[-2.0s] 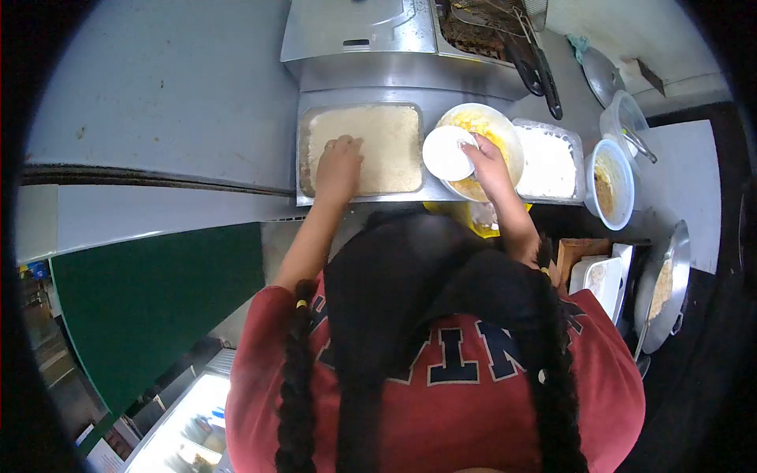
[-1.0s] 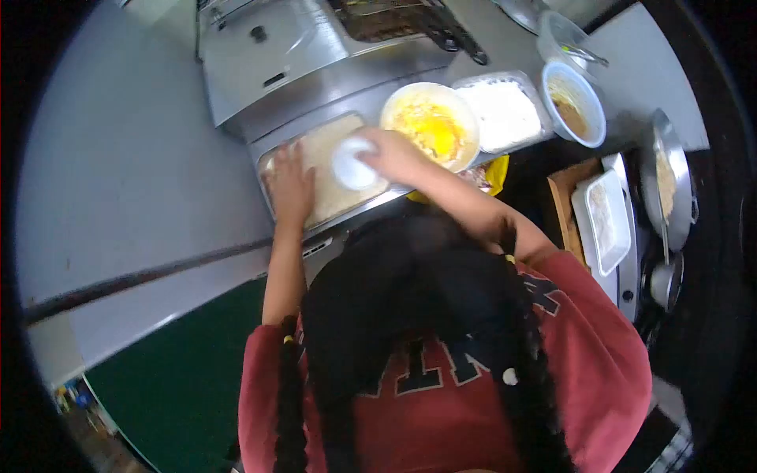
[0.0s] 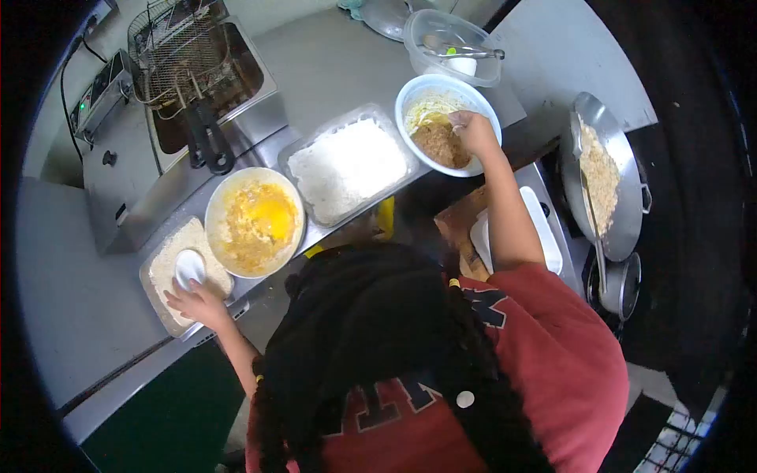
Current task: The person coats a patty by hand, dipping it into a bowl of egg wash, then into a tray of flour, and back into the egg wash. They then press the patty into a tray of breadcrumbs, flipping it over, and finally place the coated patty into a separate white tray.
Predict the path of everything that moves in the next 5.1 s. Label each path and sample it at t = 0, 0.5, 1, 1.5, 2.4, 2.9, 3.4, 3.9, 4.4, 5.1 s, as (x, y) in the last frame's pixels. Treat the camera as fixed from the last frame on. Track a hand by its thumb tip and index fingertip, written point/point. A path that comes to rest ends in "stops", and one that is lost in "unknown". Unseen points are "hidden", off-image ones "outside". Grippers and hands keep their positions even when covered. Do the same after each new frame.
right hand: (455, 125)/(451, 114) (439, 126)/(430, 115) (430, 135)/(420, 121) (427, 114)/(426, 109) (448, 93)/(441, 87) (417, 119)/(417, 108) (408, 123)/(404, 113) (418, 99)/(418, 89) (435, 106)/(425, 92) (450, 112)/(443, 96)

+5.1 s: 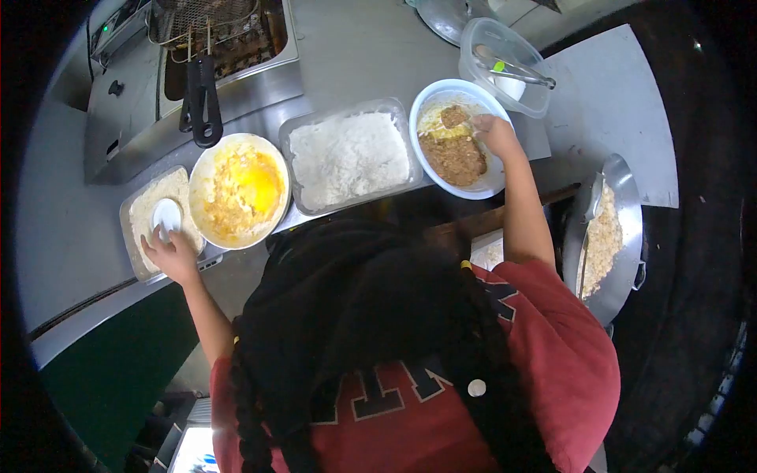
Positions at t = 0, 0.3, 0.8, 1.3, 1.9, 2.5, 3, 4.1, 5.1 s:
right hand: (474, 131)/(472, 112) (465, 144)/(463, 131) (476, 122)/(479, 112) (462, 110)/(467, 102) (472, 107)/(470, 100) (466, 123)/(465, 106) (462, 120)/(464, 107) (476, 142)/(472, 132) (476, 140)/(469, 133)

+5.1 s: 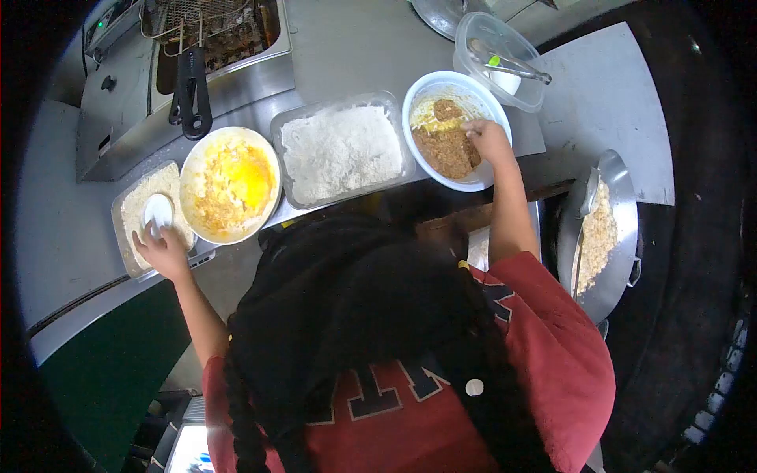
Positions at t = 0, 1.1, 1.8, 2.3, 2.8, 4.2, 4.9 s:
minced meat patty: (447, 110) (438, 105) (298, 150) (303, 149) (303, 149) (322, 151) (316, 160)
right hand: (469, 134)/(463, 127) (449, 99)/(434, 86) (303, 144)/(295, 133) (335, 177)/(350, 145) (311, 157)/(298, 136) (334, 164)/(320, 133) (323, 170)/(304, 152)

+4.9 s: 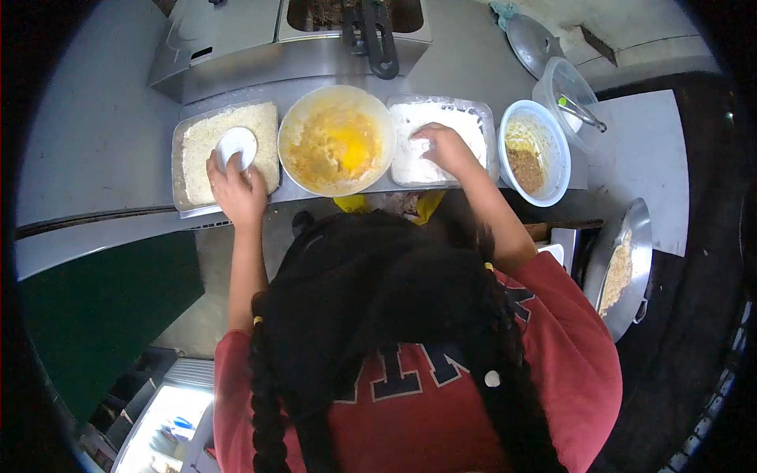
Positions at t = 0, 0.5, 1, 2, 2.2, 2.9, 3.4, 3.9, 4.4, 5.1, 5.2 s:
small round white plastic lid: (235, 149) (235, 149) (235, 149) (235, 149) (235, 149) (236, 150) (233, 154) (209, 166) (204, 183) (216, 180) (218, 180)
minced meat patty: (425, 144) (431, 143) (438, 142) (430, 135) (439, 142) (426, 139) (452, 128) (396, 116) (335, 137) (298, 144) (303, 149)
left hand: (251, 163)/(236, 149) (251, 164)/(237, 149) (253, 163)/(238, 150) (252, 164)/(238, 149) (250, 164)/(236, 148) (223, 158)/(212, 142) (211, 149)/(209, 145) (188, 163)/(188, 157) (179, 182)/(183, 172) (190, 177)/(195, 167) (193, 175)/(198, 164)
right hand: (428, 155)/(415, 134) (408, 155)/(396, 131) (442, 149)/(428, 131) (434, 144)/(425, 123) (449, 145)/(437, 128) (433, 145)/(424, 121) (470, 115)/(455, 107) (393, 119)/(398, 95) (341, 149)/(329, 129) (303, 156)/(299, 127) (308, 159)/(301, 131)

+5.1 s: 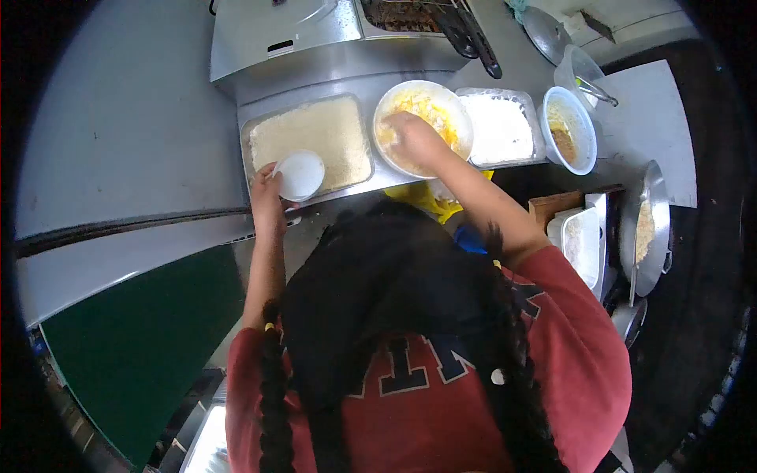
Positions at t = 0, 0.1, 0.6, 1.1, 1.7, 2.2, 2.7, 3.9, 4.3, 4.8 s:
minced meat patty: (389, 134) (395, 139) (410, 134) (415, 134) (420, 146) (408, 138) (398, 145) (401, 144) (401, 143) (392, 140)
right hand: (396, 145)/(388, 118) (402, 147)/(391, 122) (412, 136)/(399, 116) (430, 126)/(423, 109) (409, 138)/(410, 124) (416, 145)/(400, 125) (401, 153)/(390, 139) (398, 151)/(397, 136) (407, 141)/(401, 124) (396, 145)/(389, 126)

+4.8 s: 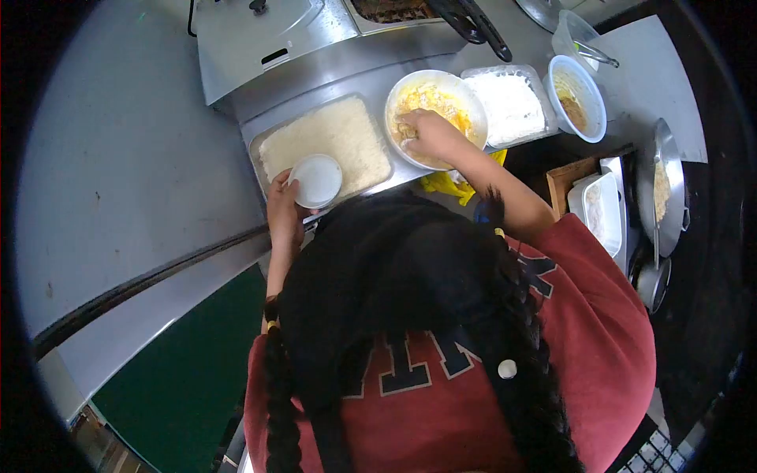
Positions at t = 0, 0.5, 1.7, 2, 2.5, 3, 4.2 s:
small round white plastic lid: (315, 181) (313, 184) (316, 197) (314, 197) (311, 197) (313, 195) (275, 201)
minced meat patty: (407, 134) (432, 147) (411, 133) (409, 136) (436, 130) (410, 118) (405, 130)
left hand: (294, 177)/(293, 167) (292, 183)/(290, 172) (293, 195)/(293, 186) (293, 196)/(291, 186) (290, 196)/(289, 185) (293, 191)/(292, 182) (269, 214)/(274, 190)
right hand: (412, 139)/(402, 120) (443, 146)/(433, 136) (415, 133)/(408, 124) (417, 144)/(403, 121) (444, 132)/(432, 123) (410, 109)/(407, 92) (329, 169)/(313, 159)

